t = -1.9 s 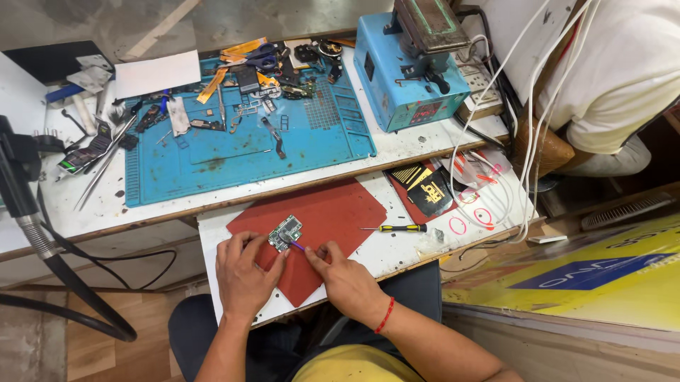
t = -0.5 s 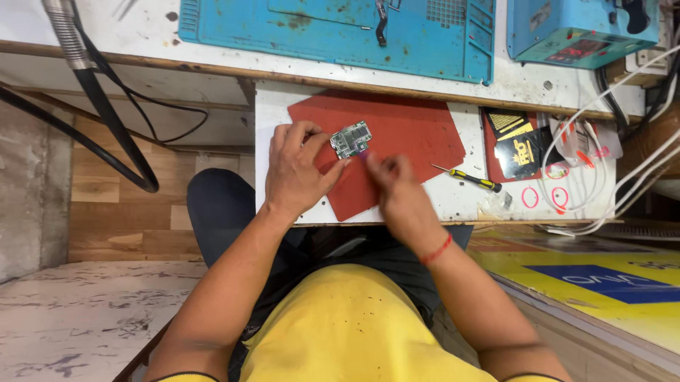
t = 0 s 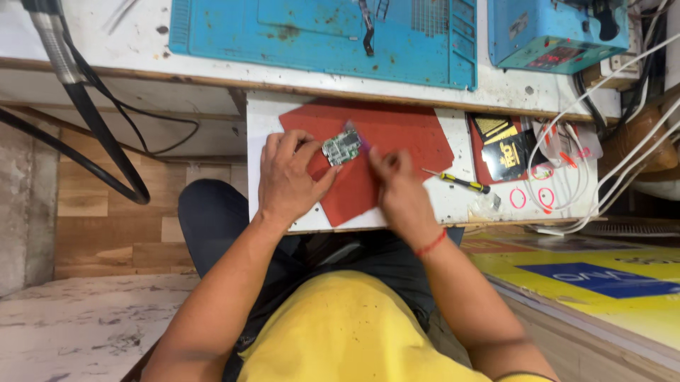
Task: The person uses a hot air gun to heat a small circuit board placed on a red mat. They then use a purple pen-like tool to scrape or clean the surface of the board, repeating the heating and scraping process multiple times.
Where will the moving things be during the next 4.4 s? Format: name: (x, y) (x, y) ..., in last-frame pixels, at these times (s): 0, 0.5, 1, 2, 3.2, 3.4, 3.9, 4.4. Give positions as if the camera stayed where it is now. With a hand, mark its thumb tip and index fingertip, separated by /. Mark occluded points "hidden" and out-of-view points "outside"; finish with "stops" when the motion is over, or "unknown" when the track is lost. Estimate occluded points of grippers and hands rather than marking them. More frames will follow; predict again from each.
purple toothbrush: (373, 156) (375, 154) (361, 167) (354, 172) (358, 184) (370, 169) (371, 167) (352, 177)
left hand: (337, 168)/(322, 144) (334, 166)/(323, 140) (332, 164)/(321, 126) (328, 168)/(315, 128) (339, 174)/(324, 145) stops
right hand: (387, 181)/(368, 151) (389, 186)/(367, 155) (385, 186)/(361, 162) (376, 194)/(354, 168) (384, 207)/(366, 177) (381, 201)/(365, 171) (384, 196)/(370, 164) (377, 194)/(370, 172)

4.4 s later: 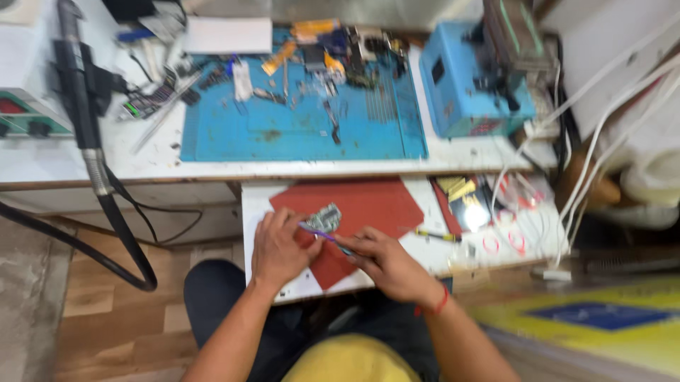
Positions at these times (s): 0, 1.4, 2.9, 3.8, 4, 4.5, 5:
small green circuit board: (323, 220) (318, 226) (323, 226) (307, 229) (307, 229) (307, 229) (326, 221)
purple toothbrush: (335, 242) (595, 219) (362, 224) (350, 244) (379, 247) (375, 230) (442, 180)
left hand: (319, 241)/(307, 221) (318, 245)/(303, 228) (322, 246)/(310, 225) (423, 286)/(424, 245) (373, 265)/(363, 217) (378, 353)/(373, 302) (321, 241)/(308, 217)
right hand: (357, 253)/(349, 236) (559, 231)/(543, 225) (366, 231)/(363, 221) (353, 249)/(351, 238) (377, 251)/(373, 239) (381, 239)/(374, 217) (449, 202)/(441, 171)

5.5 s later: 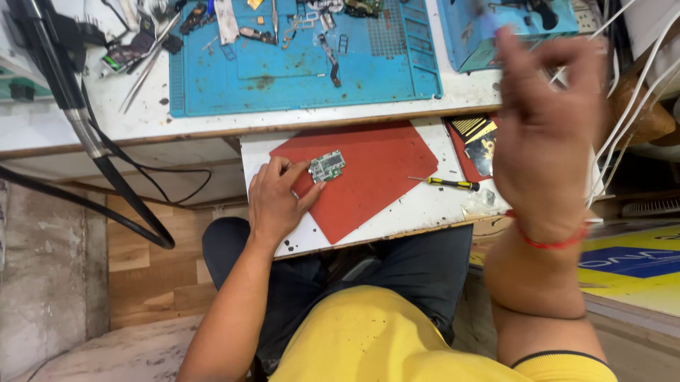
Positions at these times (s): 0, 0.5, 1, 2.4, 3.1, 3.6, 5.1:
purple toothbrush: (506, 45) (397, 114) (496, 89) (338, 187) (335, 183) (342, 178) (340, 159)
right hand: (510, 93)/(493, 50) (403, 129)/(396, 109) (484, 112)/(477, 102) (360, 202)/(338, 179) (360, 193)/(337, 170) (365, 187)/(339, 164) (358, 183)/(332, 162)

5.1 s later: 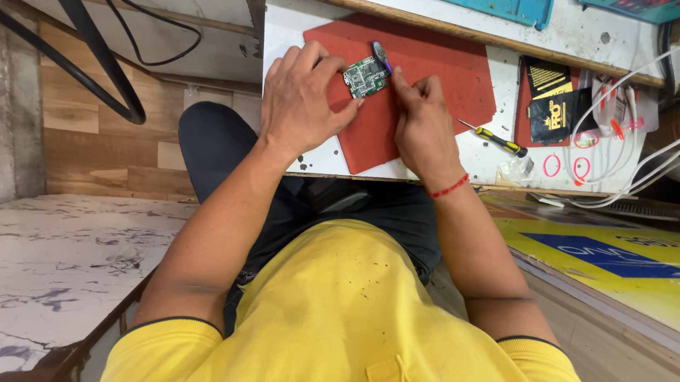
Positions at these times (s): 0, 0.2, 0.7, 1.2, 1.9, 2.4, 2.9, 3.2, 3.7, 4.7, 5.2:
small green circuit board: (365, 76) (364, 74) (361, 78) (362, 79) (362, 73) (367, 82) (363, 89) (368, 102) (362, 99) (368, 104) (383, 108)
purple toothbrush: (396, 81) (394, 82) (392, 87) (390, 100) (392, 81) (394, 94) (398, 95) (401, 103) (400, 100) (389, 121) (481, 112)
left hand: (359, 104)/(343, 67) (358, 102)/(341, 67) (353, 104)/(339, 70) (353, 107)/(338, 74) (352, 102)/(336, 72) (355, 105)/(340, 74) (358, 116)/(344, 79) (358, 125)/(350, 95) (356, 121)/(348, 75) (357, 128)/(349, 89) (369, 131)/(361, 95)
right hand: (405, 119)/(385, 82) (406, 120)/(383, 82) (404, 121)/(388, 88) (408, 137)/(390, 101) (401, 124)/(378, 87) (409, 125)/(391, 89) (408, 129)/(393, 94) (408, 136)/(398, 100) (408, 134)/(384, 99) (406, 138)/(380, 110) (482, 112)/(490, 80)

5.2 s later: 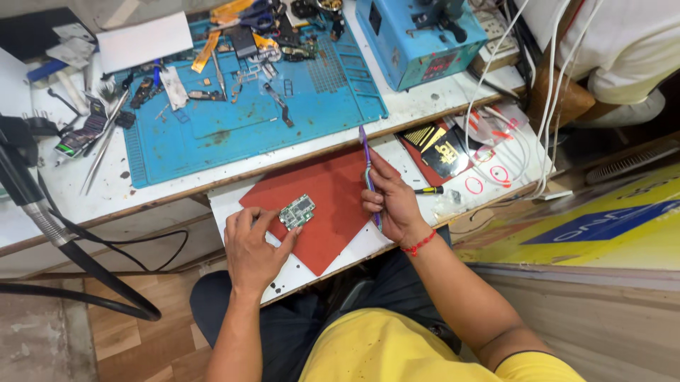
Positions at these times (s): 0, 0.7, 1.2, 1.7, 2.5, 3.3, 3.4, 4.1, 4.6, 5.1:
small green circuit board: (296, 212) (291, 213) (290, 212) (291, 212) (290, 216) (284, 207) (288, 200) (288, 203) stops
purple toothbrush: (370, 175) (321, 218) (303, 231) (303, 234) (414, 141) (302, 214) (326, 166) (304, 226) (308, 217) (310, 202)
left hand: (296, 232)/(276, 213) (291, 234)/(271, 217) (288, 236)/(269, 216) (287, 234)/(269, 215) (288, 241)/(270, 223) (284, 223)/(265, 208) (286, 219)/(269, 201) (287, 224)/(269, 206) stops
right hand: (369, 175)/(363, 153) (334, 226)/(311, 205) (325, 239)/(293, 222) (326, 242)/(292, 224) (429, 124)/(435, 104) (327, 212)/(301, 196) (348, 179)/(325, 160) (326, 234)/(297, 214) (322, 227)/(298, 207) (341, 223)/(307, 199)

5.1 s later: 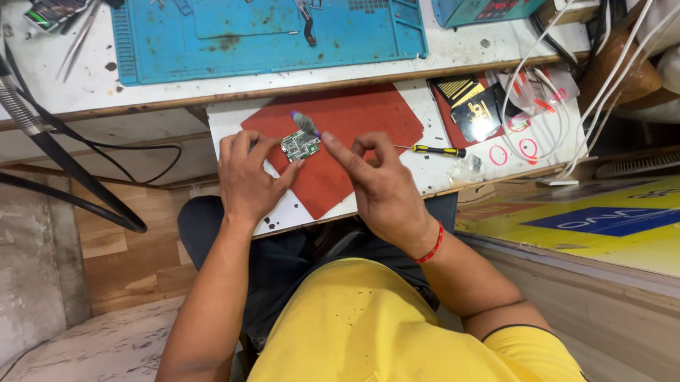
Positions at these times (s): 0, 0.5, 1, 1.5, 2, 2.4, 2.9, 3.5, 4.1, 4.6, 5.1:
purple toothbrush: (333, 146) (405, 67) (359, 117) (429, 38) (360, 116) (315, 167) (317, 173) (338, 147) (336, 141) (437, 101) (532, 110)
left hand: (298, 165)/(280, 143) (299, 165)/(281, 144) (296, 165)/(278, 143) (298, 168)/(278, 147) (298, 167)/(280, 145) (295, 165)/(277, 141) (296, 169)/(281, 146) (295, 170)/(279, 150) (297, 167)/(278, 146) (302, 170)/(282, 150) (297, 177)/(280, 157)
right hand: (361, 177)/(330, 142) (407, 98)/(393, 63) (371, 134)/(351, 101) (430, 69)/(414, 34) (458, 25)/(446, 23) (334, 183)/(308, 159) (339, 195)/(312, 161) (354, 162)/(334, 134) (351, 162)/(335, 130) (446, 93)/(438, 80) (526, 114)/(514, 101)

